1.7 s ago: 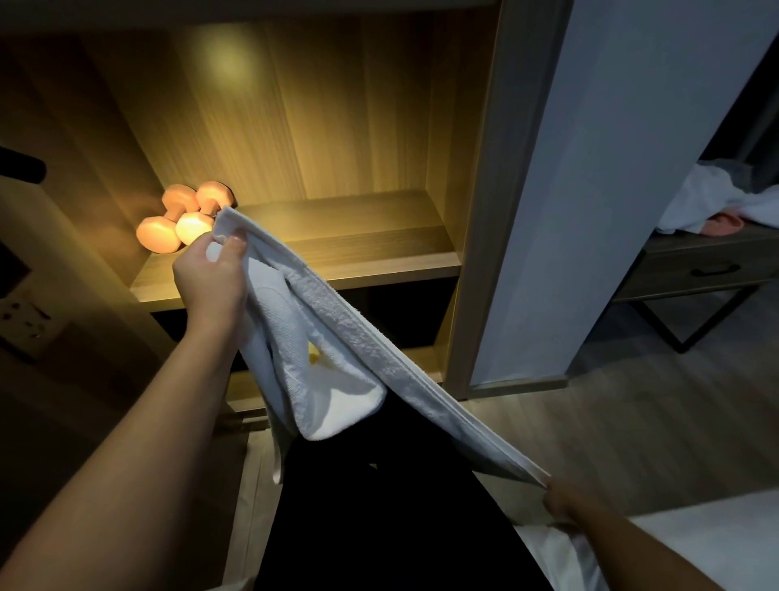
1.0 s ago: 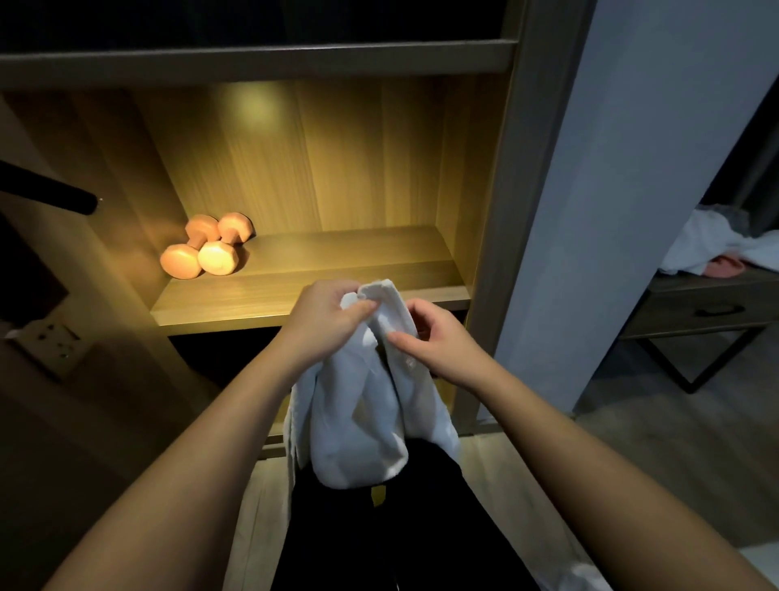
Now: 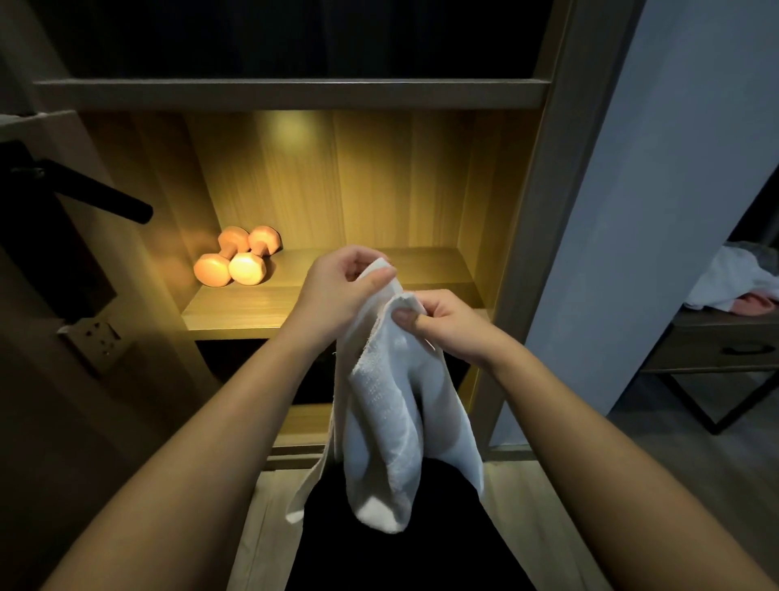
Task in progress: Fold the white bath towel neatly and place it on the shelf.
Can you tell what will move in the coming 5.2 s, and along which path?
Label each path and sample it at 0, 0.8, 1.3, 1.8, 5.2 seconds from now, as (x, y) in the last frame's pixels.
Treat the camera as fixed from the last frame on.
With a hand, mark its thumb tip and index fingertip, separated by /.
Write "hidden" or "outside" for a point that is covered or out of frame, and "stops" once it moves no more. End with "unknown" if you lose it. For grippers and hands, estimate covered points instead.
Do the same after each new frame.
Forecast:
white bath towel with gold logo: (389, 402) (413, 391) (384, 396) (392, 405) (428, 479)
left hand: (391, 271)/(392, 267) (331, 404)/(333, 397) (323, 389)/(332, 382) (389, 312)/(377, 315) (404, 288)/(398, 280)
right hand: (395, 312)/(389, 327) (447, 303)/(454, 326) (412, 311)/(429, 331) (402, 333)/(398, 346) (436, 322)/(418, 317)

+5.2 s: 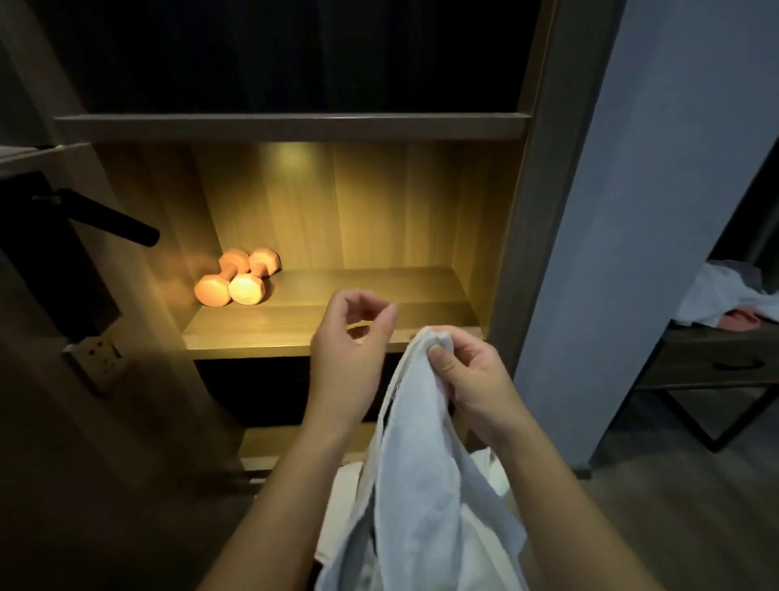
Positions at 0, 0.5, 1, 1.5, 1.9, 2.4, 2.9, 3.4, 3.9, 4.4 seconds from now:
white bath towel with gold logo: (420, 487) (426, 541) (424, 559) (420, 560) (416, 563) (408, 452) (415, 286) (394, 305) (384, 346) (384, 450)
left hand: (396, 304)/(391, 297) (367, 490)/(369, 483) outside/(398, 525) (373, 523)/(375, 466) (360, 554)/(358, 539) (348, 411)/(338, 400) (280, 202)/(277, 213) (279, 203)/(274, 207) (265, 300)/(298, 292) (252, 449)/(244, 450)
right hand: (426, 336)/(410, 332) (461, 376)/(446, 380) (471, 425)/(455, 417) (460, 432)/(447, 426) (455, 425)/(450, 421) (471, 318)/(462, 315) (502, 134)/(496, 119) (500, 173)/(497, 164) (475, 225)/(473, 215) (495, 367)/(471, 361)

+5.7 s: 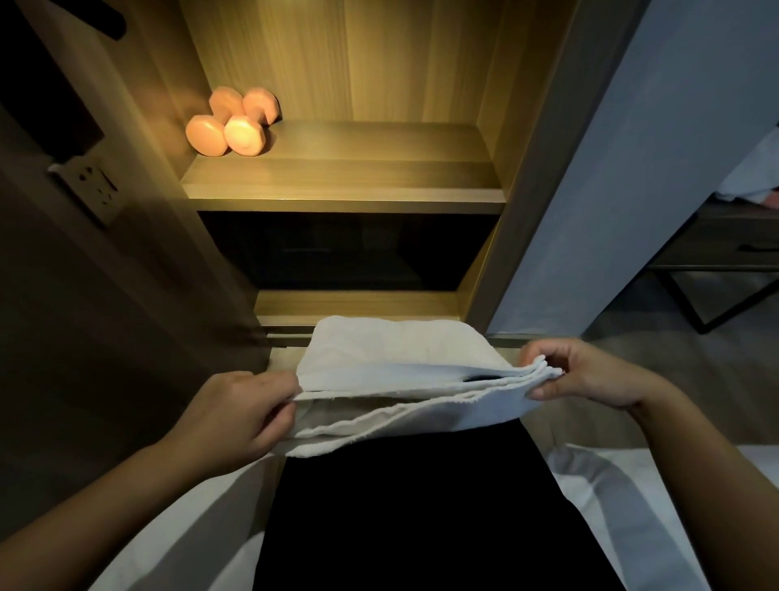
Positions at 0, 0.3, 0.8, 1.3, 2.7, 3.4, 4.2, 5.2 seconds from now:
white bath towel with gold logo: (402, 384) (407, 386) (408, 390) (401, 388) (414, 391) (409, 397) (413, 361) (410, 32)
left hand: (294, 400)/(288, 410) (314, 425)/(307, 432) (311, 433)/(300, 425) (277, 420)/(255, 437) (408, 452)/(401, 443) (322, 477)/(328, 463) (283, 379)/(270, 376) outside
right hand: (525, 389)/(520, 374) (533, 387)/(532, 374) (533, 398)/(536, 388) (534, 397)/(538, 389) (526, 428)/(518, 417) (528, 430)/(519, 420) (537, 364)/(542, 354) outside

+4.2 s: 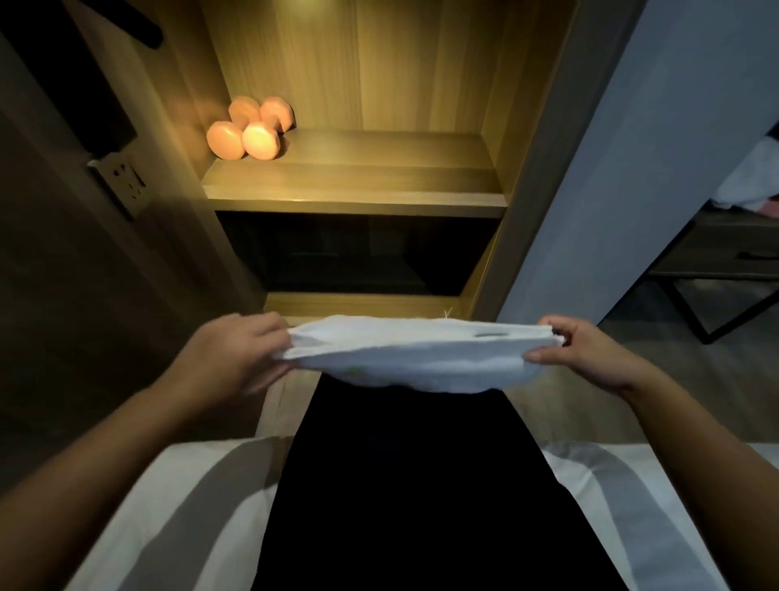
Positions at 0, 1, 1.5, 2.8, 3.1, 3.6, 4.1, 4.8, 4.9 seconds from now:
white bath towel with gold logo: (414, 353) (415, 64) (404, 73) (404, 79) (420, 86) (436, 82) (409, 68) (415, 61) (413, 53)
left hand: (295, 363)/(283, 363) outside outside outside outside outside outside outside outside
right hand: (530, 360)/(536, 352) outside outside outside outside outside outside outside outside

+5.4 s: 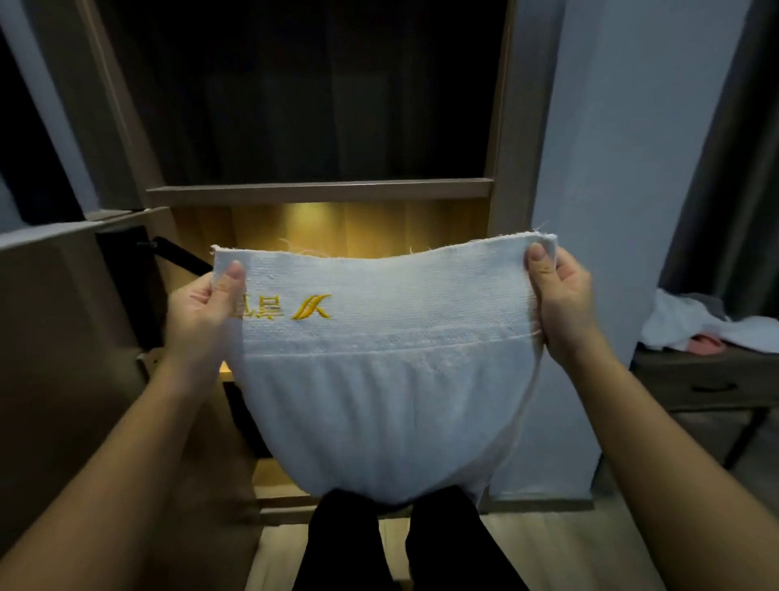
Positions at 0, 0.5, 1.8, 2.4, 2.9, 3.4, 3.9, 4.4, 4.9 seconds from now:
white bath towel with gold logo: (387, 366) (408, 467) outside (408, 560) (408, 559) (386, 413) (379, 331) (381, 376) (392, 342)
left hand: (236, 265)/(260, 281) (183, 323)/(243, 328) (315, 514)/(316, 516) (315, 454)/(321, 466) (336, 449)/(340, 466) (307, 357)/(315, 344) (300, 299)/(304, 293) (305, 331)/(293, 330) (308, 316)/(303, 314)
right hand: (531, 240)/(509, 253) (665, 297)/(596, 297) (483, 497)/(484, 501) (472, 446)/(466, 451) (457, 452)/(459, 465) (463, 346)/(460, 341) (472, 314)/(465, 305) (469, 330)/(466, 323) (480, 309)/(479, 300)

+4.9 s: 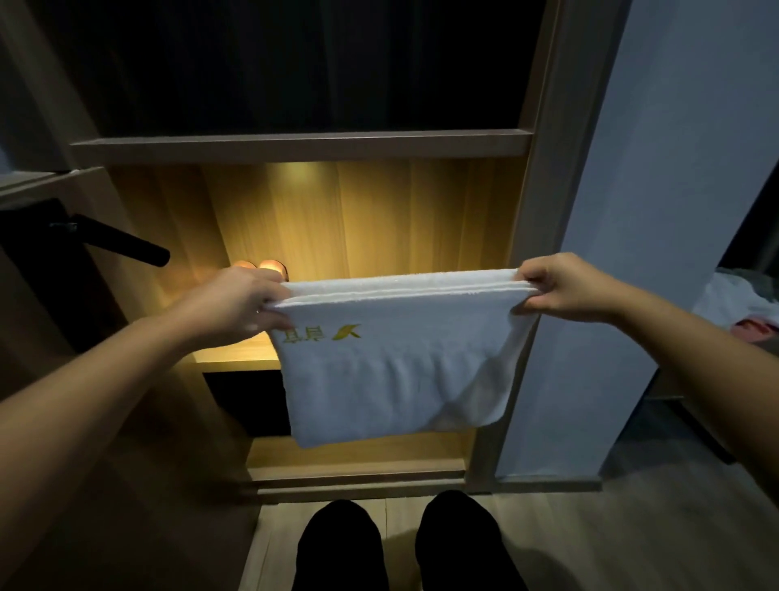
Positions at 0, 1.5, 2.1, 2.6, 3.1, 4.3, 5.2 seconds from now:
white bath towel with gold logo: (399, 356) outside (402, 590) (409, 576) (398, 585) (406, 583) (413, 581)
left hand: (290, 323)/(284, 320) (318, 508)/(302, 531) outside outside/(324, 584) outside (390, 550)/(388, 520) (391, 549)/(389, 520)
right hand: (513, 312)/(513, 302) (481, 489)/(496, 509) (330, 522)/(328, 495) (339, 520)/(331, 496) (339, 518)/(327, 499) (534, 583)/(536, 547) outside

